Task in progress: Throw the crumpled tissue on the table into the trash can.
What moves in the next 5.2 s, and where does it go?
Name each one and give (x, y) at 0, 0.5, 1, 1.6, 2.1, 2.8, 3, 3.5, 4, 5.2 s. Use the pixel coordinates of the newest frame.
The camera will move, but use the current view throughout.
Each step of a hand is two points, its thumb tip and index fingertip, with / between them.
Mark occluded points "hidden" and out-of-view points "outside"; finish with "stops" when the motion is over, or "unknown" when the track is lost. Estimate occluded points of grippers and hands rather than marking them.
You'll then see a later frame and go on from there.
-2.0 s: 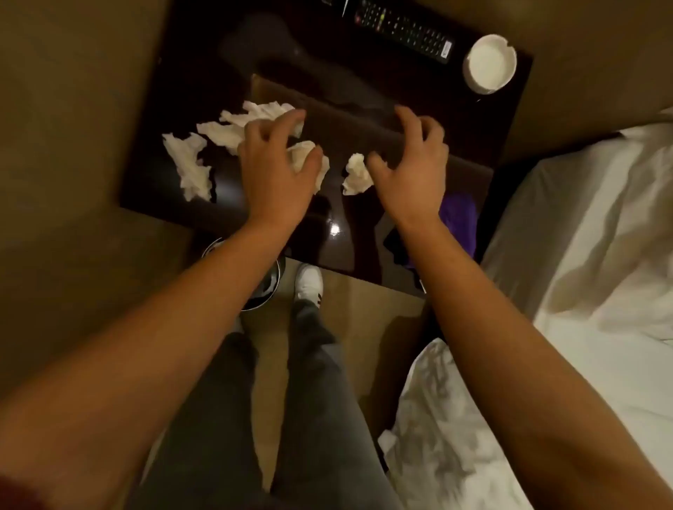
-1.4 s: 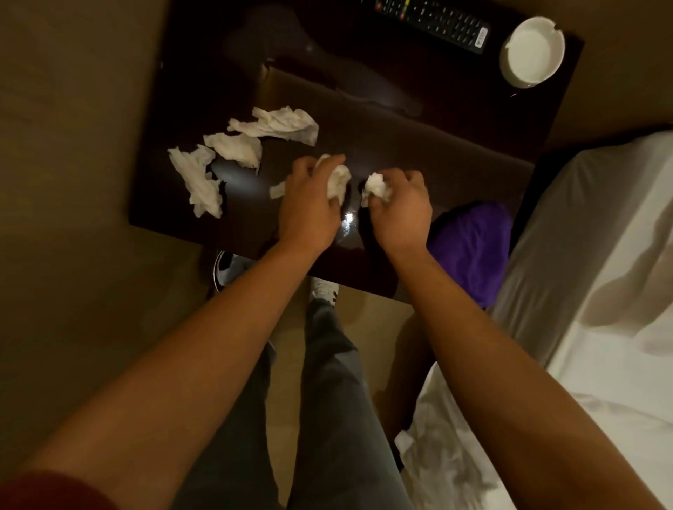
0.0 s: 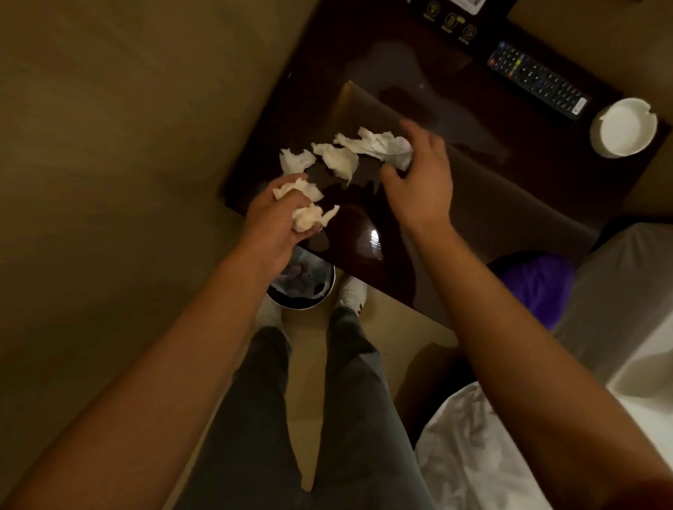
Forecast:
crumpled white tissue: (299, 190) (297, 207) hidden hidden hidden hidden hidden hidden hidden hidden
small crumpled white tissue: (311, 218) (307, 233) hidden hidden hidden hidden hidden hidden hidden hidden
long crumpled white tissue: (379, 146) (384, 153) (292, 236) hidden hidden hidden hidden hidden hidden hidden
crumpled white tissue: (338, 160) (338, 160) (338, 160) (327, 156) (263, 235) hidden hidden hidden hidden hidden
long crumpled white tissue: (297, 164) (297, 164) (297, 164) (297, 164) (297, 164) (297, 193) (297, 218) (276, 275) (290, 322) hidden
left hand: (308, 200)/(308, 177) (310, 206)/(310, 191) (286, 193)/(294, 203) (276, 212)/(276, 207) (269, 221)/(264, 231) (263, 234)/(260, 237) (261, 230)/(264, 235) (273, 259)/(273, 261) (287, 304)/(292, 302) (290, 281)/(285, 273)
right hand: (388, 166)/(404, 123) (398, 171)/(395, 166) (297, 223)/(289, 218) (333, 172)/(340, 163) (280, 242)/(278, 227) (299, 199)/(300, 187) (295, 230)/(297, 217) (295, 284)/(291, 268) (293, 310)/(290, 303) (301, 279)/(310, 277)

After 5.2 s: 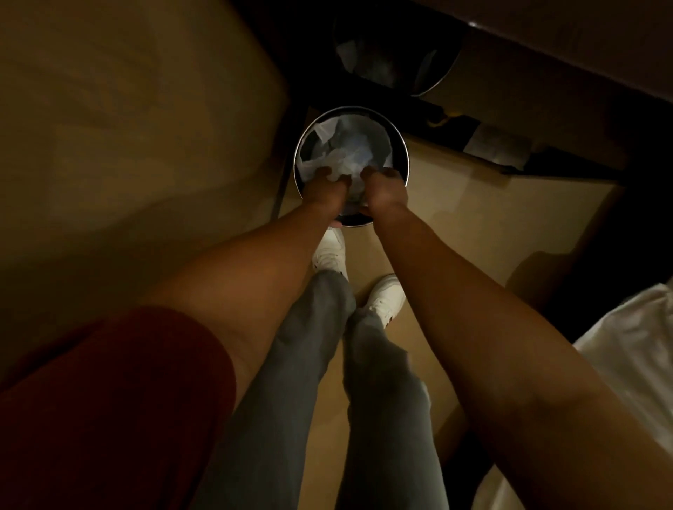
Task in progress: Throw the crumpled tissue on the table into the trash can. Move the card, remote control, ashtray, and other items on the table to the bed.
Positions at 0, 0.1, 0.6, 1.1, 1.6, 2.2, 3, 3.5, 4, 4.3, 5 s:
left hand: (346, 181)/(334, 174) (349, 179)/(334, 170) (392, 165)/(396, 146) outside unknown
right hand: (363, 172)/(374, 171) (366, 171)/(375, 171) (445, 178)/(429, 173) outside unknown

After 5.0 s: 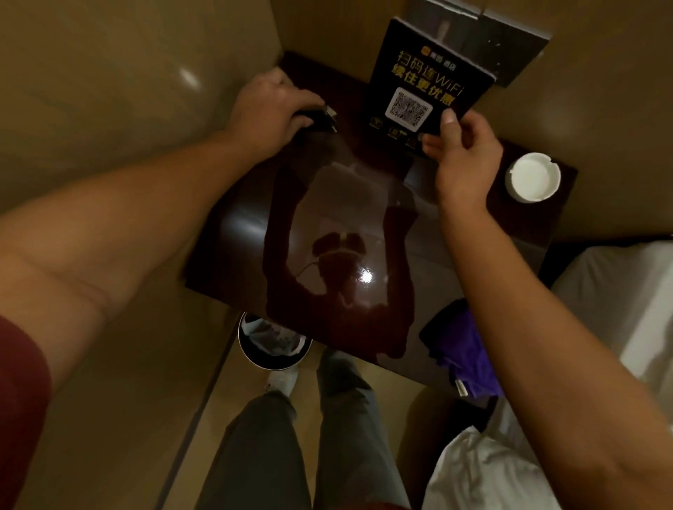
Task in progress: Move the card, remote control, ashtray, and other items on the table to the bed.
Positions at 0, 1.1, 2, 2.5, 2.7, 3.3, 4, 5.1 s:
black WiFi QR code sign card: (422, 91) (536, 434) outside outside outside outside outside outside
small black and clear box: (317, 117) (436, 371) outside outside outside outside outside outside
left hand: (306, 122)/(316, 97) (431, 375)/(460, 362) outside outside outside outside outside (479, 434)/(499, 407)
right hand: (447, 118)/(443, 123) (559, 500)/(549, 488) outside outside outside outside outside outside

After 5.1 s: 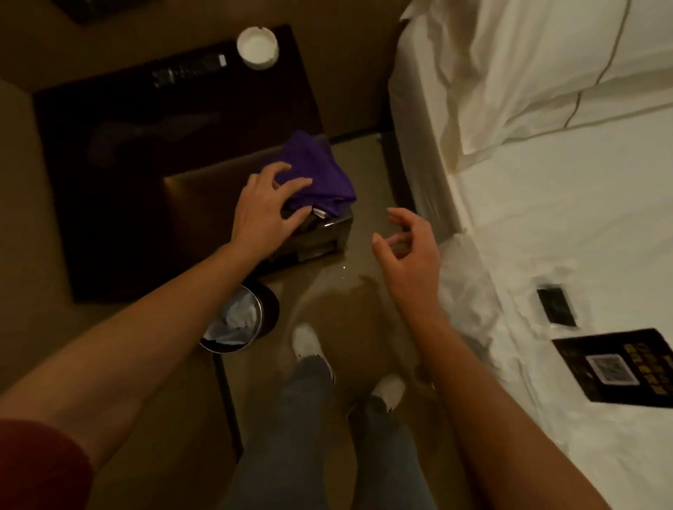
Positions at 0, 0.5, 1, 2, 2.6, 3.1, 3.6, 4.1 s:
black remote control: (189, 69) (189, 69) (189, 69) (201, 62) (226, 102) (298, 171) (402, 249) (525, 377)
white round ashtray: (258, 48) (258, 48) (258, 48) (255, 44) (289, 90) (373, 174) (487, 284) (592, 435)
left hand: (307, 207)/(305, 180) (186, 124)/(179, 98) (204, 84)/(195, 56) (209, 67)/(198, 42) (231, 114)/(223, 80) (303, 187)/(305, 150) (402, 269)/(416, 233) (527, 402)/(544, 371)
right hand: (375, 238)/(389, 212) (286, 131)/(298, 97) (262, 69)/(269, 30) (247, 63)/(248, 24) (272, 109)/(285, 68) (346, 188)/(375, 150) (460, 290)/(495, 258) (569, 442)/(606, 416)

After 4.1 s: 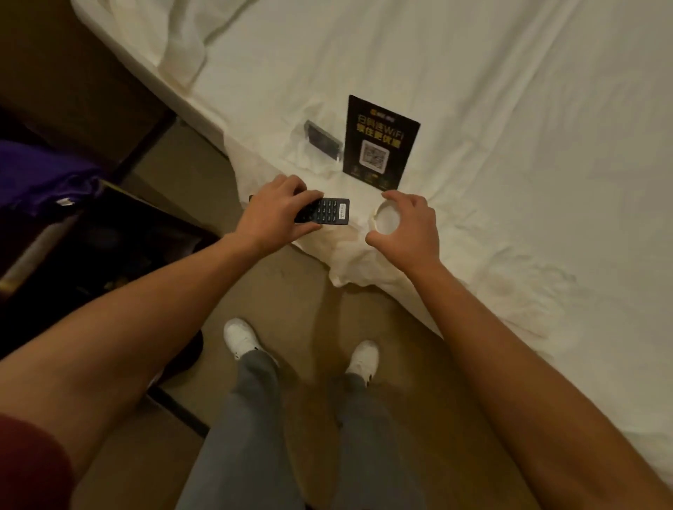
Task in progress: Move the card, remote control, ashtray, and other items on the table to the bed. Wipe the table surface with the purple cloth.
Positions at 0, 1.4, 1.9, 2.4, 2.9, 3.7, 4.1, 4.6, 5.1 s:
black remote control: (306, 209) (444, 223) (449, 230) (452, 232) (452, 232) (452, 232) hidden hidden hidden
white round ashtray: (388, 217) (496, 257) (510, 273) (514, 275) (514, 275) hidden hidden hidden hidden
purple cloth: (44, 181) (44, 181) (44, 181) (44, 181) (44, 181) (44, 181) (44, 181) outside outside
left hand: (316, 227)/(314, 193) (459, 238)/(464, 217) (464, 246)/(466, 226) (470, 242)/(469, 217) (367, 232)/(364, 211) (15, 255)/outside outside outside outside
right hand: (367, 234)/(385, 194) (479, 262)/(507, 238) (492, 276)/(523, 257) (516, 260)/(545, 243) (388, 227)/(399, 198) (73, 234)/(68, 193) (0, 207)/outside outside outside

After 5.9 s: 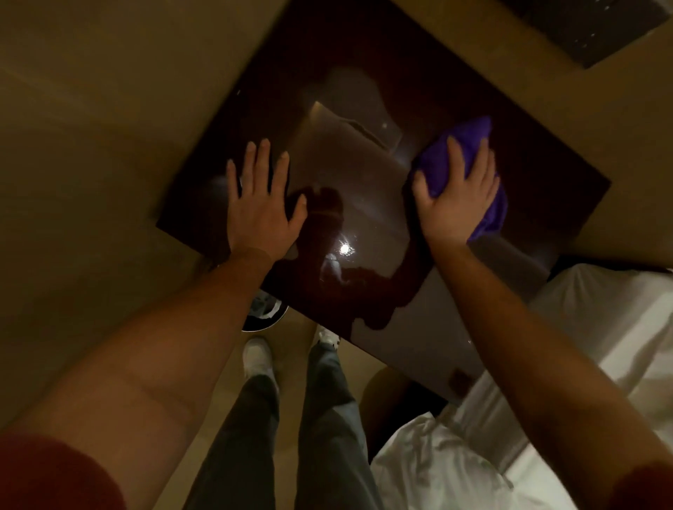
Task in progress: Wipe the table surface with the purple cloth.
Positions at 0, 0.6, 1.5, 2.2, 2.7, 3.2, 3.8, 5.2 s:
purple cloth: (462, 179) (377, 169) (326, 97) (361, 45) (288, 179) (406, 145) (328, 251) (540, 187)
left hand: (300, 195)/(277, 152) (294, 189)/(265, 154) (288, 182)/(258, 154) (248, 231)/(207, 203) (242, 231)/(201, 206) (243, 233)/(203, 205) (245, 232)/(205, 207) (403, 260)/(392, 214)
right hand: (418, 175)/(452, 143) (335, 187)/(346, 146) (285, 126)/(289, 84) (306, 59)/(326, 10) (251, 219)/(247, 174) (355, 153)/(381, 114) (287, 284)/(294, 243) (504, 199)/(532, 165)

